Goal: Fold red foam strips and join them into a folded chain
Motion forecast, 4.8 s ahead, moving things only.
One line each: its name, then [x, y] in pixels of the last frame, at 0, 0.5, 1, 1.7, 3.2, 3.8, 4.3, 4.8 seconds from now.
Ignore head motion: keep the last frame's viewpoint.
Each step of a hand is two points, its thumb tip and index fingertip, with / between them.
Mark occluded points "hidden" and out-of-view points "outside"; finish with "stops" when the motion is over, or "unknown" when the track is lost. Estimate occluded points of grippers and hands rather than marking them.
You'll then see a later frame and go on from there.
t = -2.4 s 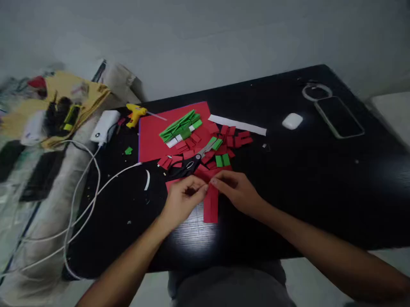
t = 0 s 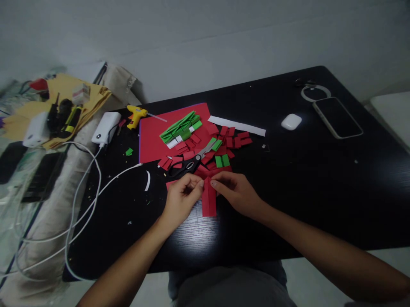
long red foam strip: [209, 197] [210, 197] [210, 196] [208, 197] [202, 171] [198, 182] [202, 181] [207, 184]
left hand: [204, 182]/[203, 188] [203, 183]/[202, 188] [207, 185]/[204, 180] [202, 183]/[201, 186] [199, 194]/[205, 188] [201, 185]/[195, 164] [201, 179]/[198, 175] [205, 185]/[208, 182]
right hand: [211, 182]/[208, 186] [210, 183]/[208, 188] [211, 182]/[208, 186] [210, 184]/[209, 180] [218, 188]/[210, 184] [214, 183]/[209, 179] [212, 179]/[214, 172] [207, 189]/[210, 179]

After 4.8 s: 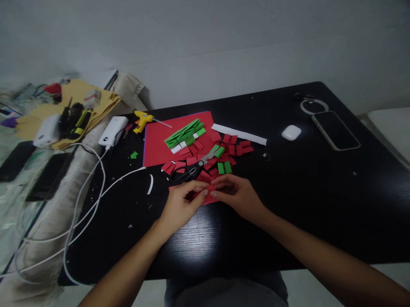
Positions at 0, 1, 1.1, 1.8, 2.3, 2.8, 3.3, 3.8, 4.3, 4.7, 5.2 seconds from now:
long red foam strip: [209, 189] [205, 203] [206, 203] [203, 207] stops
left hand: [207, 190]/[211, 187] [205, 192]/[207, 193] [205, 193]/[208, 194] [210, 190]/[209, 196] [209, 189]/[208, 196] [211, 189]/[208, 197] [210, 189]/[209, 196] [210, 189]/[208, 196] [209, 190]/[208, 197] [209, 188]/[208, 196] [209, 192]/[210, 193]
right hand: [210, 194]/[212, 185] [213, 187]/[210, 185] stops

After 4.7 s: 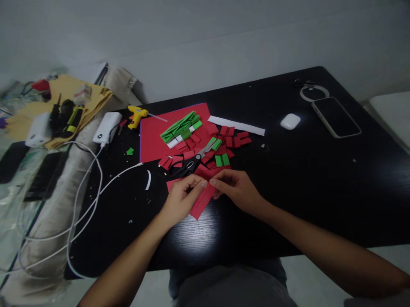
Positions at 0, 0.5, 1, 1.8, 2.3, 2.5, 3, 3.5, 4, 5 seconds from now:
left hand: [206, 182]/[207, 189] [207, 185]/[208, 186] [203, 183]/[204, 192] [204, 180]/[203, 187] [203, 177]/[201, 187] [205, 178]/[201, 187] [204, 176]/[201, 186] [204, 174]/[200, 186] [205, 176]/[201, 187] [204, 184]/[205, 176]
right hand: [209, 181]/[211, 185] [209, 180]/[210, 183] [208, 181]/[209, 184] [209, 187]/[207, 177] [210, 192]/[206, 179] [208, 194]/[206, 179] [209, 192]/[206, 178] [208, 191]/[206, 176] [207, 192]/[206, 177] [208, 183]/[207, 176]

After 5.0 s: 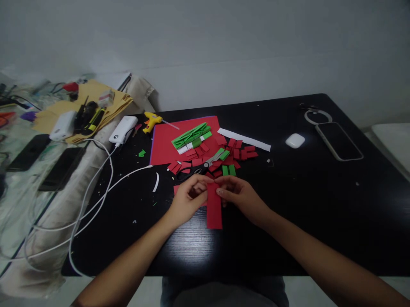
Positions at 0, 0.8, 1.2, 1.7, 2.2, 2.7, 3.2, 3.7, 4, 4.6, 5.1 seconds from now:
long red foam strip: [214, 205] [211, 187] [197, 179] [205, 172] [207, 173] [205, 174] [204, 178] [205, 179] [203, 180] [208, 198] [208, 201]
small folded green foam piece: [229, 171] [229, 171] [229, 171] [229, 171] [229, 170] [229, 171] [225, 171] [223, 179] [224, 180] [216, 188] [217, 189]
left hand: [211, 191]/[212, 184] [211, 184]/[210, 187] [191, 172]/[190, 178] [194, 181]/[201, 169] [205, 181]/[204, 176] [204, 183]/[206, 177] [204, 181]/[205, 175] [204, 181]/[208, 178] [201, 180]/[204, 177] [211, 187]/[212, 189] [212, 189]/[212, 193]
right hand: [215, 191]/[214, 183] [214, 191]/[216, 190] [221, 182]/[221, 186] [235, 169]/[236, 166] [232, 175]/[232, 167] [231, 175]/[232, 169] [229, 174]/[232, 165] [224, 180]/[229, 176] [226, 181]/[225, 177] [218, 188]/[222, 180] [214, 197]/[218, 189]

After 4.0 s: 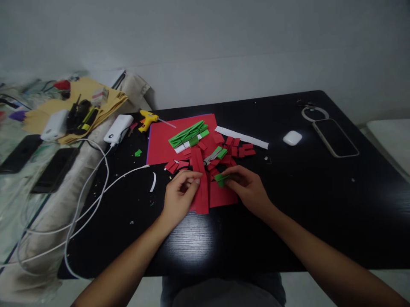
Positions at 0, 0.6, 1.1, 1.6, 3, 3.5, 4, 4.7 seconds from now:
long red foam strip: [201, 179] [206, 197] [206, 200] [212, 175] [212, 181] [209, 196] [207, 208] [214, 206]
small folded green foam piece: [222, 179] [214, 187] [215, 188] [212, 189] [213, 190] [213, 190] [214, 193] [215, 193]
left hand: [199, 180]/[202, 176] [209, 186]/[209, 188] [210, 188]/[210, 192] [210, 188]/[206, 190] [207, 190]/[210, 181] [207, 191]/[207, 180] [207, 195]/[210, 183] [210, 194]/[208, 186]
right hand: [223, 180]/[223, 175] [216, 188]/[219, 178] [212, 196]/[216, 188] [218, 186]/[215, 182] [216, 189]/[217, 181] [215, 191]/[216, 185] stops

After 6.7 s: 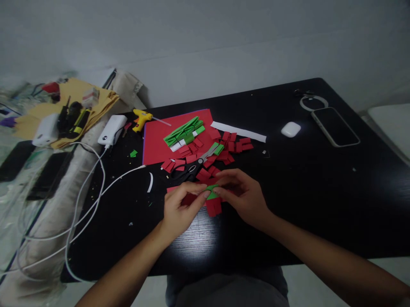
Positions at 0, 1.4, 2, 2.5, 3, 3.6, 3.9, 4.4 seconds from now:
long red foam strip: [214, 206] [219, 225] [224, 218] [224, 217] [224, 217] [217, 200] [214, 203] [212, 206]
small folded green foam piece: [213, 192] [214, 204] [213, 202] [214, 203] [214, 204] [212, 190] stops
left hand: [207, 193]/[206, 189] [218, 216]/[222, 192] [217, 217]/[219, 187] [217, 220]/[218, 192] [217, 221]/[219, 193] [208, 194]/[207, 181] [205, 194]/[208, 189] [205, 195]/[206, 186]
right hand: [214, 191]/[216, 178] [212, 201]/[207, 203] [210, 201]/[202, 188] [211, 203]/[203, 183] [211, 205]/[202, 184] [213, 191]/[216, 186] [212, 195]/[215, 189] [214, 190]/[213, 184]

